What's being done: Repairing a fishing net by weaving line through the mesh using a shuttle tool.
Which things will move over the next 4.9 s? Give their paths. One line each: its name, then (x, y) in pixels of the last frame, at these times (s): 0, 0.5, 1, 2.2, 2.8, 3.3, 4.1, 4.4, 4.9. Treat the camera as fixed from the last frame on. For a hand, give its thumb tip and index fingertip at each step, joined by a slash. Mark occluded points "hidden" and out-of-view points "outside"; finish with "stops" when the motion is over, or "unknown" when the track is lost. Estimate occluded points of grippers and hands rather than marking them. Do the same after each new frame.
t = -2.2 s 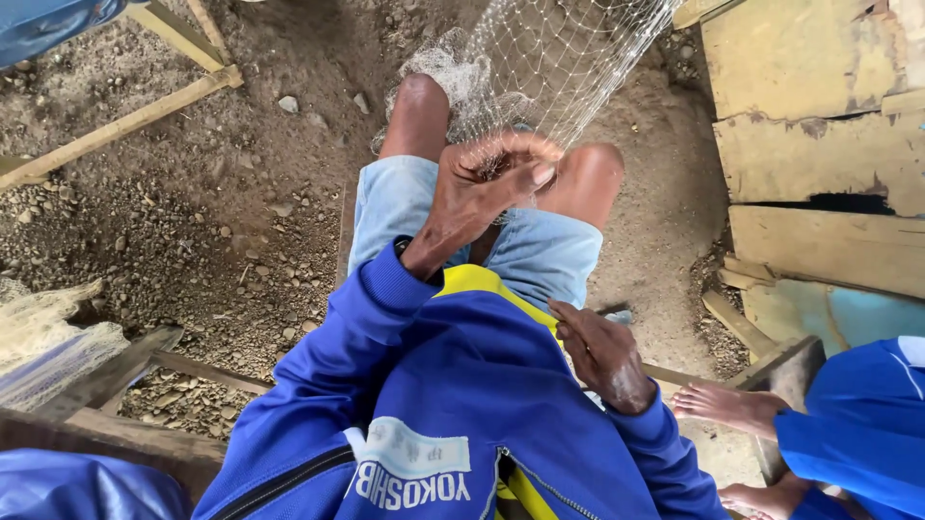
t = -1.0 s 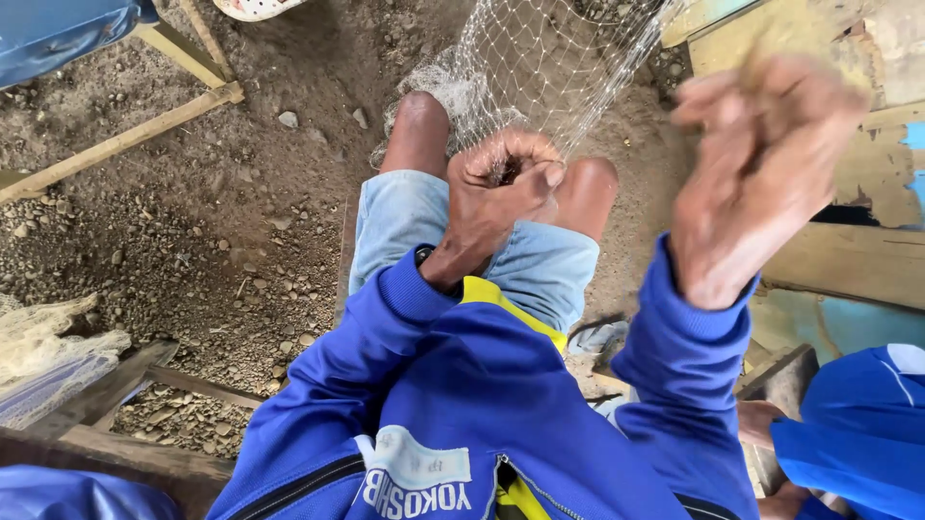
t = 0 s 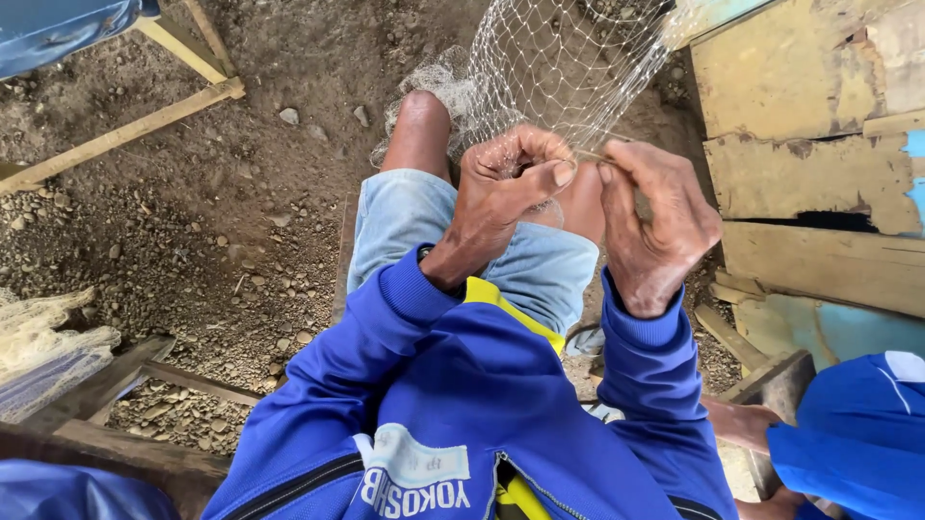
white mesh fishing net: (552, 72) (550, 68) (564, 77) (577, 113) (559, 99) (560, 92) (562, 79) (562, 78) (557, 73)
wooden netting shuttle: (600, 157) (567, 404) (525, 357) (516, 333) (582, 314) (474, 374) (616, 167) (599, 164) (559, 389)
left hand: (576, 167)/(568, 164) (565, 154)/(563, 152) (572, 162)/(577, 155) (567, 198)/(569, 195) (567, 179)/(569, 174) (561, 187)/(566, 183) (575, 178)/(565, 178) (582, 176)/(571, 174) (570, 158)/(567, 156)
right hand: (608, 155)/(612, 144) (550, 377)/(542, 369) (509, 332)/(498, 326) (500, 303)/(489, 305) (583, 327)/(575, 303) (491, 389)/(472, 359) (633, 157)/(635, 154) (603, 167)/(607, 151) (552, 397)/(545, 396)

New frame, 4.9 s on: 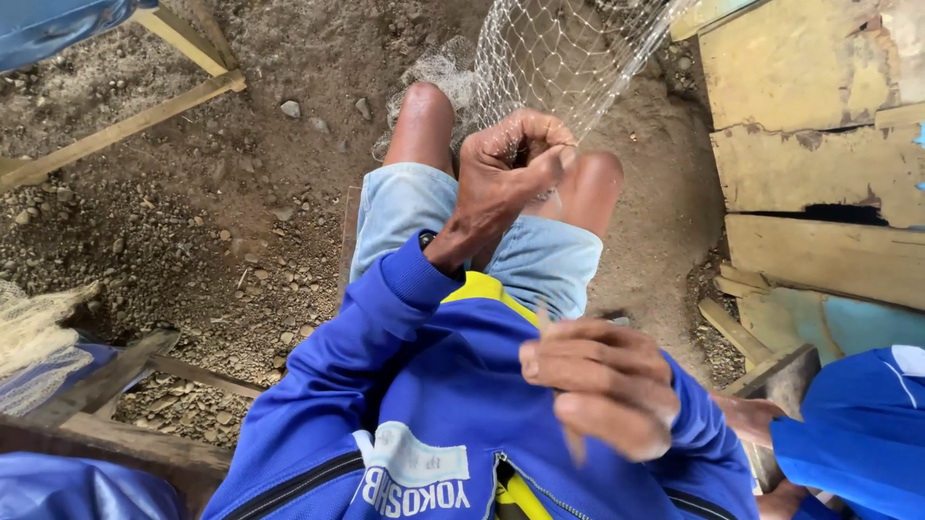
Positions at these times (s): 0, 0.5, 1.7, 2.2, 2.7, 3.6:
white mesh fishing net: (561, 65) (552, 71) (575, 95) (522, 48) (556, 62) (540, 70)
wooden netting shuttle: (561, 390) (513, 267) hidden (679, 317) (549, 402) (625, 179)
left hand: (574, 154)/(570, 151) (578, 154)/(574, 150) (605, 160)/(601, 159) (545, 104)/(551, 110) (576, 138)/(580, 137) (547, 136)/(560, 131)
right hand: (553, 399)/(546, 397) (535, 322)/(513, 308) (495, 224)/(503, 221) (656, 336)/(657, 339) (533, 397)/(532, 387) (627, 195)/(628, 186)

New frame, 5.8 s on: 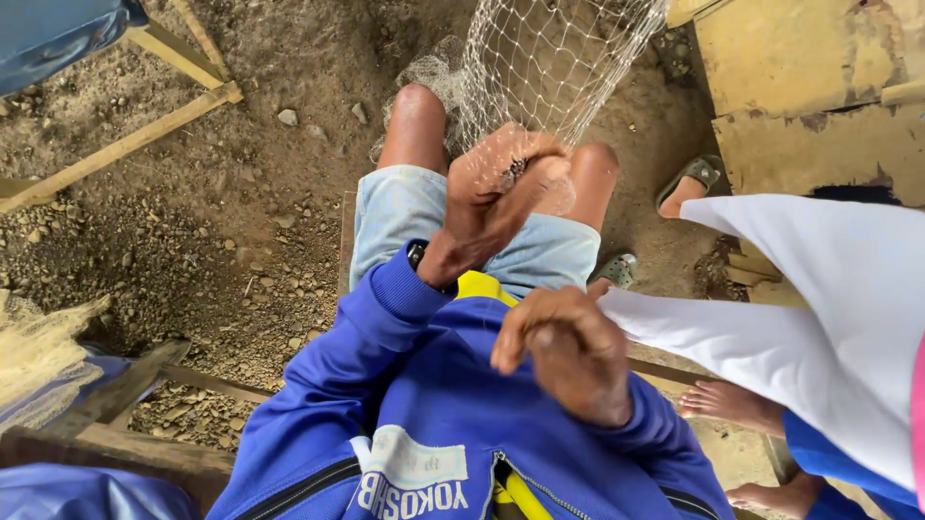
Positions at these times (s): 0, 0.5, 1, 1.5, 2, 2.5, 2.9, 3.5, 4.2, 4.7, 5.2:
white mesh fishing net: (546, 69) (532, 71) (526, 73) (535, 70) (529, 68) (526, 66) (528, 69) (528, 76) (526, 78) (529, 62) (528, 64)
wooden netting shuttle: (590, 296) (583, 182) (760, 275) (628, 176) (677, 125) (668, 144) (713, 215) (764, 184) (741, 166) (679, 168) (625, 169)
left hand: (559, 168)/(560, 150) (536, 151)/(553, 142) (536, 152)/(550, 150) (565, 191)/(547, 146) (549, 158)/(545, 149) (550, 153)/(547, 151) (545, 158)/(553, 158) (552, 172)/(557, 160) (544, 176)/(545, 173) (553, 174)/(554, 163) (535, 158)/(547, 167)
right hand: (570, 330)/(530, 320) (592, 179)/(588, 169) (849, 361)/(795, 290) (582, 174)/(582, 180) (618, 131)/(599, 140) (592, 157)/(587, 150) (685, 184)/(681, 179) (878, 47)/(839, 52) (840, 31)/(811, 33) (554, 383)/(538, 346) (569, 254)/(570, 219)

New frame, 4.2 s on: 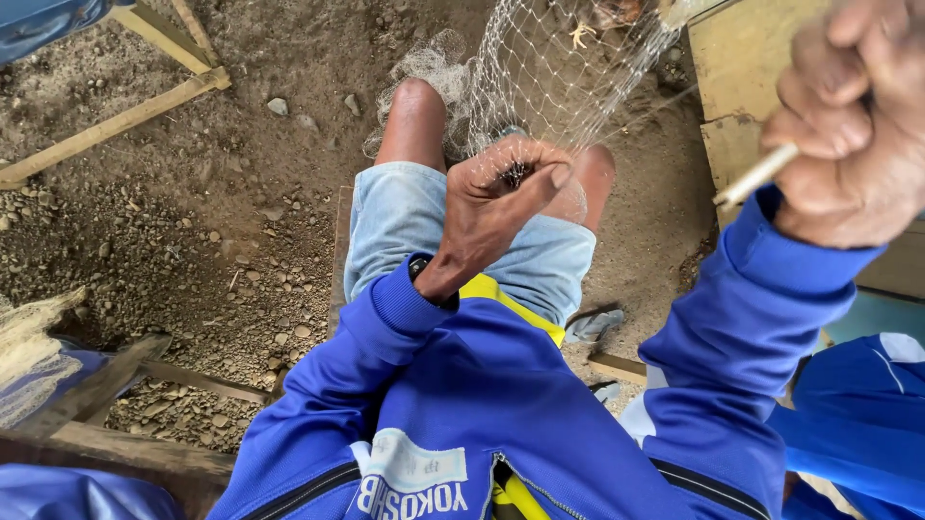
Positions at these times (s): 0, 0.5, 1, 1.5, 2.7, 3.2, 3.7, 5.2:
white mesh fishing net: (552, 72) (560, 56) (557, 58) (556, 58) (554, 60) (564, 73) (517, 25) (556, 65)
wooden netting shuttle: (766, 170) (703, 170) (647, 169) (598, 169) (672, 347) (851, 461) (687, 104) (795, 341)
left hand: (565, 174)/(565, 171) (578, 172)/(579, 161) (559, 155)/(569, 165) (555, 153)/(560, 163) (573, 170)/(575, 157) (566, 172)/(565, 165) (529, 121)/(541, 107) (546, 169)/(557, 168)
right hand: (876, 39)/(847, 40) (573, 383)/(557, 346) (591, 254)/(592, 218) (618, 168)/(619, 162) (755, 481)/(726, 435) (883, 452)/(849, 455) (697, 122)/(703, 113) (890, 341)/outside

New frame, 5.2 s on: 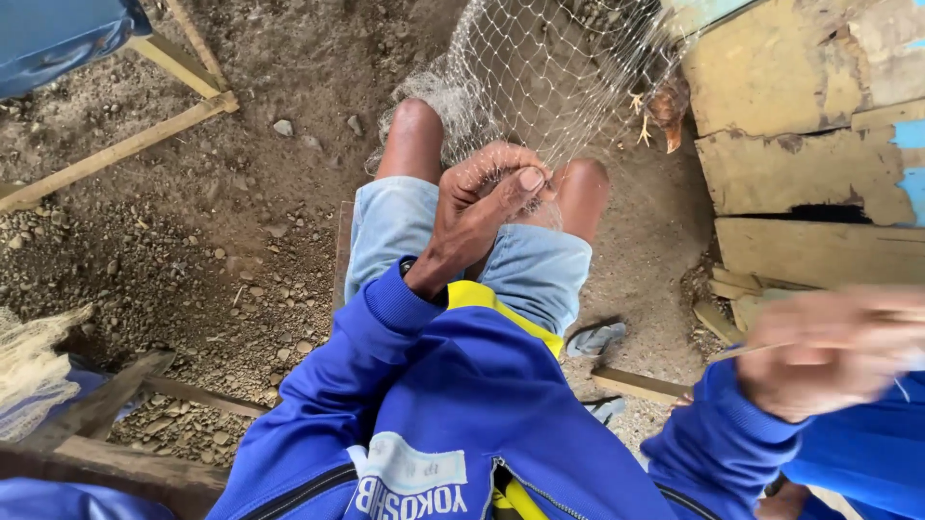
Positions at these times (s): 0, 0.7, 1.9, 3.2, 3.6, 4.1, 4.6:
white mesh fishing net: (542, 79) (560, 101) (550, 86) (532, 86) (510, 81) (511, 52) (521, 57)
wooden netting shuttle: (788, 344) (581, 312) hidden hidden (567, 190) (573, 170) (583, 140)
left hand: (535, 177)/(547, 176) (562, 202)/(564, 182) (574, 185)/(570, 184) (569, 152)/(559, 156) (541, 157)/(533, 162) (539, 149)/(532, 147) (546, 157)/(540, 158)
right hand: (880, 341)/outside (586, 327)/(574, 307) (640, 166)/(701, 192) (521, 212)/(525, 161) (584, 197)/(575, 179) (604, 128)/(611, 123) (577, 135)/(591, 121)

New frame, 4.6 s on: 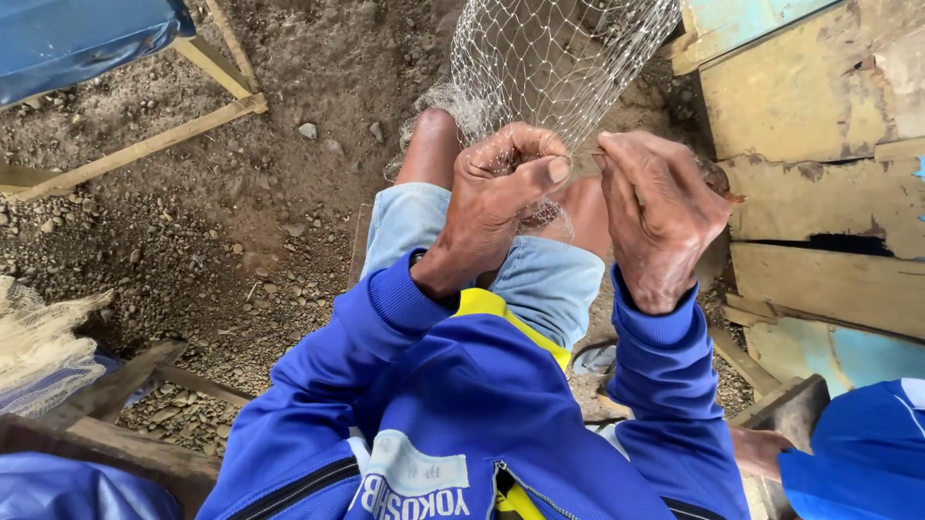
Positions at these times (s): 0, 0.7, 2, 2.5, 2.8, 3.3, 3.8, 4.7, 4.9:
white mesh fishing net: (546, 69) (550, 73) (557, 74) (561, 68) (561, 68) (577, 75) (573, 89) (592, 132) (585, 133)
wooden netting shuttle: (601, 152) (657, 114) (775, 219) (752, 82) (708, 97) (597, 308) (527, 386) (521, 349) (523, 345)
left hand: (565, 165)/(559, 166) (570, 168)/(564, 168) (577, 186)/(575, 190) (593, 193)/(556, 190) (574, 181)/(584, 184) (573, 190)/(586, 185) (592, 188)/(602, 209) (579, 228)/(579, 228) (575, 223)/(576, 223)
right hand: (596, 147)/(610, 134) (614, 131)/(617, 127) (821, 328)/(861, 305) (656, 127)/(654, 121) (640, 169)/(628, 160) (554, 360)/(570, 346) (531, 370)/(518, 353) (518, 319)/(503, 313) (517, 318)/(503, 314)

